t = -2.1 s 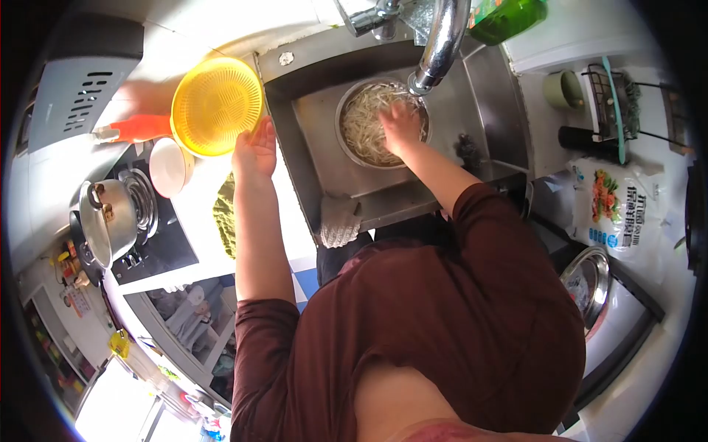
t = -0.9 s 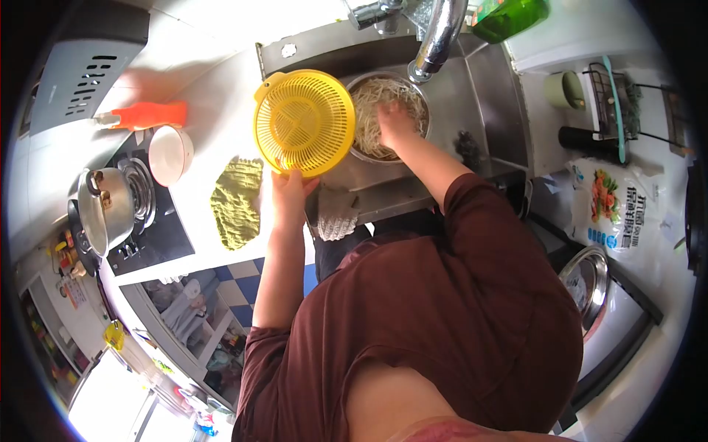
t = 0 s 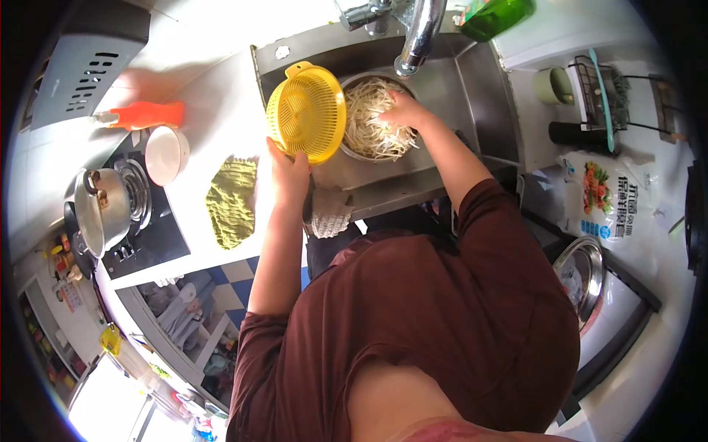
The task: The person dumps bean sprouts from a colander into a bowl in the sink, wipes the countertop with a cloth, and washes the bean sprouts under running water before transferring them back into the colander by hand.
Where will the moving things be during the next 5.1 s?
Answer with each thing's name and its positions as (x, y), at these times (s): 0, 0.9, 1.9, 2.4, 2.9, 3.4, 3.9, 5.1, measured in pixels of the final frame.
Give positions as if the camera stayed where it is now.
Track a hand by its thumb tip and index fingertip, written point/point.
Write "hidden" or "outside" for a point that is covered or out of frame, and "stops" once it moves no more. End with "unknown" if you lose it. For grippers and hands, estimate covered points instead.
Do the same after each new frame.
yellow plastic colander: (306, 115) (339, 117) (315, 117) (298, 120) (294, 128) (296, 129) (300, 125) (349, 115)
bunch of bean sprouts: (376, 122) (334, 121) (318, 115) (301, 120) (296, 128) (298, 130) (300, 126) (336, 114)
left hand: (300, 153)/(269, 141) (323, 146)/(316, 132) (295, 158)/(290, 143) (281, 166)/(275, 150) (277, 172)/(272, 157) (277, 170)/(273, 156) (283, 164)/(277, 148) (331, 141)/(325, 125)
right hand: (381, 119)/(386, 93) (324, 133)/(341, 97) (397, 68)/(399, 68) (371, 97)/(375, 87) (359, 123)/(377, 86) (363, 140)/(365, 105) (366, 131)/(367, 106) (345, 120)/(348, 91)

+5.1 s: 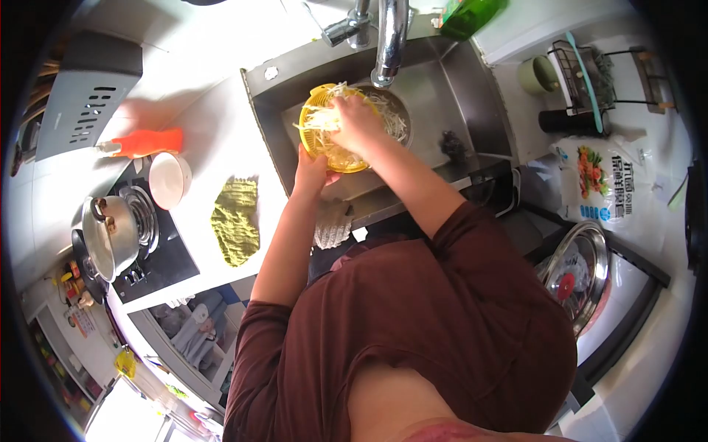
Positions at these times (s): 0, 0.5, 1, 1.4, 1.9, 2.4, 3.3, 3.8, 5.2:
yellow plastic colander: (340, 128) (338, 134) (352, 141) (352, 140) (337, 145) (221, 139) (262, 126) (315, 117) (334, 130)
bunch of bean sprouts: (327, 128) (325, 133) (350, 146) (345, 150) (335, 148) (221, 139) (262, 127) (317, 117) (327, 131)
left hand: (325, 155)/(318, 140) (323, 166)/(319, 152) (330, 173)/(327, 157) (330, 172)/(328, 156) (311, 175)/(311, 162) (216, 190)/(215, 175) (250, 176)/(253, 160) (302, 163)/(303, 147) (325, 171)/(319, 153)
right hand: (337, 133)/(337, 105) (328, 137)/(331, 104) (341, 117)/(346, 95) (328, 157)/(323, 136) (334, 141)/(336, 94) (311, 143)/(309, 140) (356, 137)/(362, 125) (380, 106)/(362, 115) (337, 143)/(345, 118)

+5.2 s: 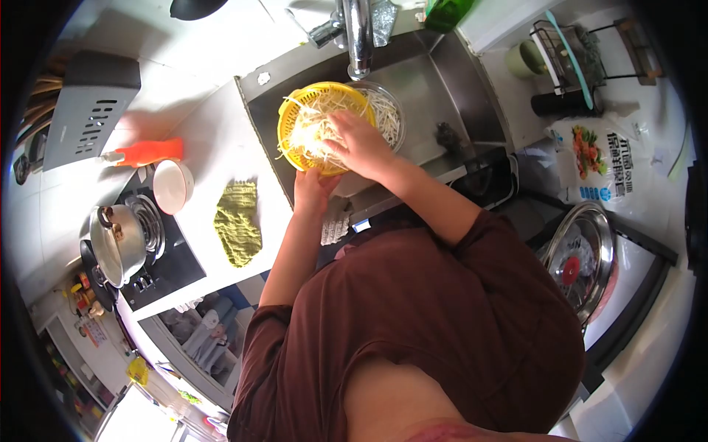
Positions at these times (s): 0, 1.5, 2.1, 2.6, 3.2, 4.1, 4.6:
yellow plastic colander: (326, 128) (265, 145) (271, 152) (269, 147) (296, 138) (336, 132) (310, 139)
bunch of bean sprouts: (319, 129) (265, 145) (271, 153) (269, 148) (295, 139) (324, 134) (310, 139)
left hand: (319, 168)/(313, 152) (258, 188)/(255, 174) (264, 194)/(260, 181) (261, 190)/(256, 177) (282, 173)/(279, 162) (321, 166)/(317, 151) (298, 179)/(294, 164)
right hand: (327, 140)/(334, 115) (399, 111)/(410, 103) (330, 112)/(353, 91) (324, 126)/(336, 113) (356, 113)/(359, 100) (335, 135)/(324, 102) (386, 97)/(383, 89)

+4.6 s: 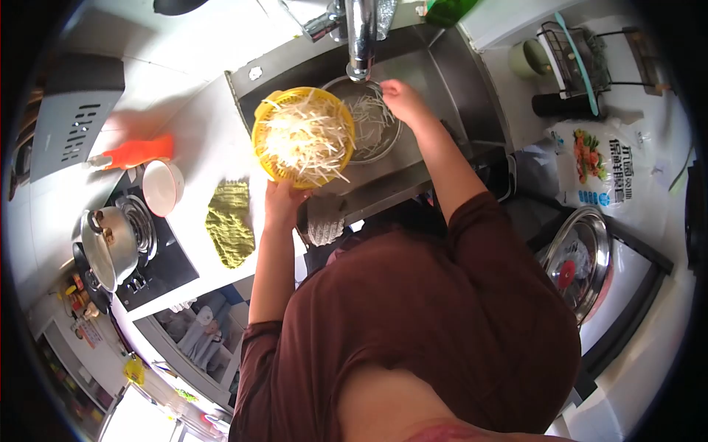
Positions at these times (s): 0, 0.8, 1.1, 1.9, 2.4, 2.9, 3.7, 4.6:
yellow plastic colander: (303, 137) (276, 144) (275, 144) (295, 132) (316, 133) (274, 142) (268, 151) (308, 133)
bunch of bean sprouts: (303, 137) (276, 144) (275, 144) (295, 131) (306, 131) (273, 141) (267, 150) (301, 126)
left hand: (291, 180)/(287, 164) (269, 191)/(263, 174) (268, 190)/(262, 173) (285, 170)/(280, 157) (306, 170)/(302, 155) (266, 190)/(261, 174) (262, 200)/(254, 182) (296, 173)/(292, 157)
right hand: (383, 94)/(380, 85) (365, 125)/(365, 119) (347, 142)/(350, 134) (363, 121)/(362, 115) (317, 146)/(306, 116) (363, 102)/(365, 95) (324, 133)/(325, 141) (304, 159)/(287, 133)

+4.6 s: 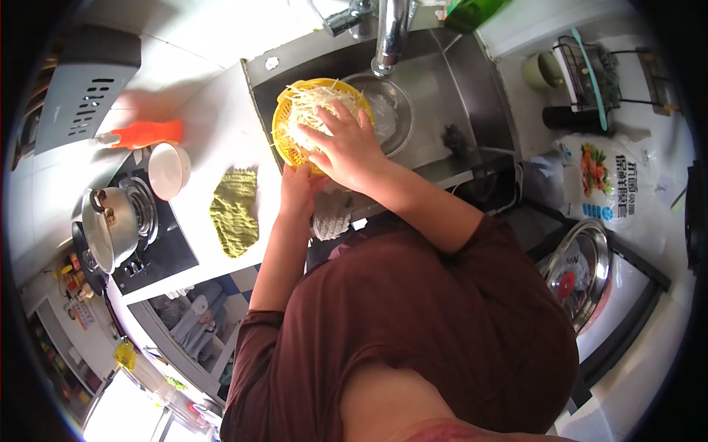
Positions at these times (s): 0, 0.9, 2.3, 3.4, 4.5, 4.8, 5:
yellow plastic colander: (322, 126) (284, 133) (277, 131) (280, 137) (289, 128) (278, 131) (276, 134)
bunch of bean sprouts: (316, 118) (283, 132) (277, 129) (280, 134) (289, 127) (279, 129) (275, 132)
left hand: (308, 165)/(304, 149) (275, 181)/(268, 164) (268, 177)/(264, 162) (272, 181)/(265, 166) (280, 174)/(272, 157) (271, 178)/(263, 162) (267, 181)/(261, 166)
right hand: (318, 151)/(303, 123) (350, 124)/(350, 131) (346, 96)/(339, 99) (345, 115)/(341, 122) (395, 100)/(392, 96) (371, 86)/(370, 87) (352, 90)/(355, 89)

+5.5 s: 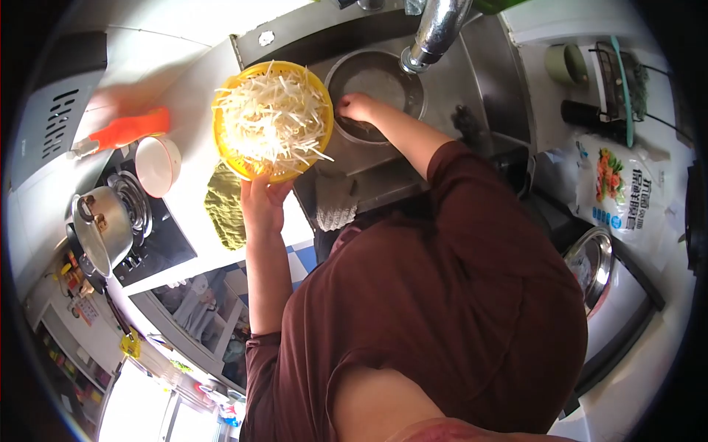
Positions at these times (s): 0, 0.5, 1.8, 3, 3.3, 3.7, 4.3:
yellow plastic colander: (272, 122) (289, 122) (302, 111) (279, 125) stops
bunch of bean sprouts: (272, 118) (288, 117) (303, 108) (278, 123) stops
left hand: (266, 175)/(258, 156) (277, 174)/(270, 154) (289, 161)/(281, 142) (271, 178)/(262, 157) stops
right hand: (336, 114)/(339, 109) (361, 134)/(360, 134) (391, 73)/(384, 62) (391, 100)/(395, 99) (373, 130)/(373, 132) (360, 98)/(358, 100) (344, 73)/(339, 74)

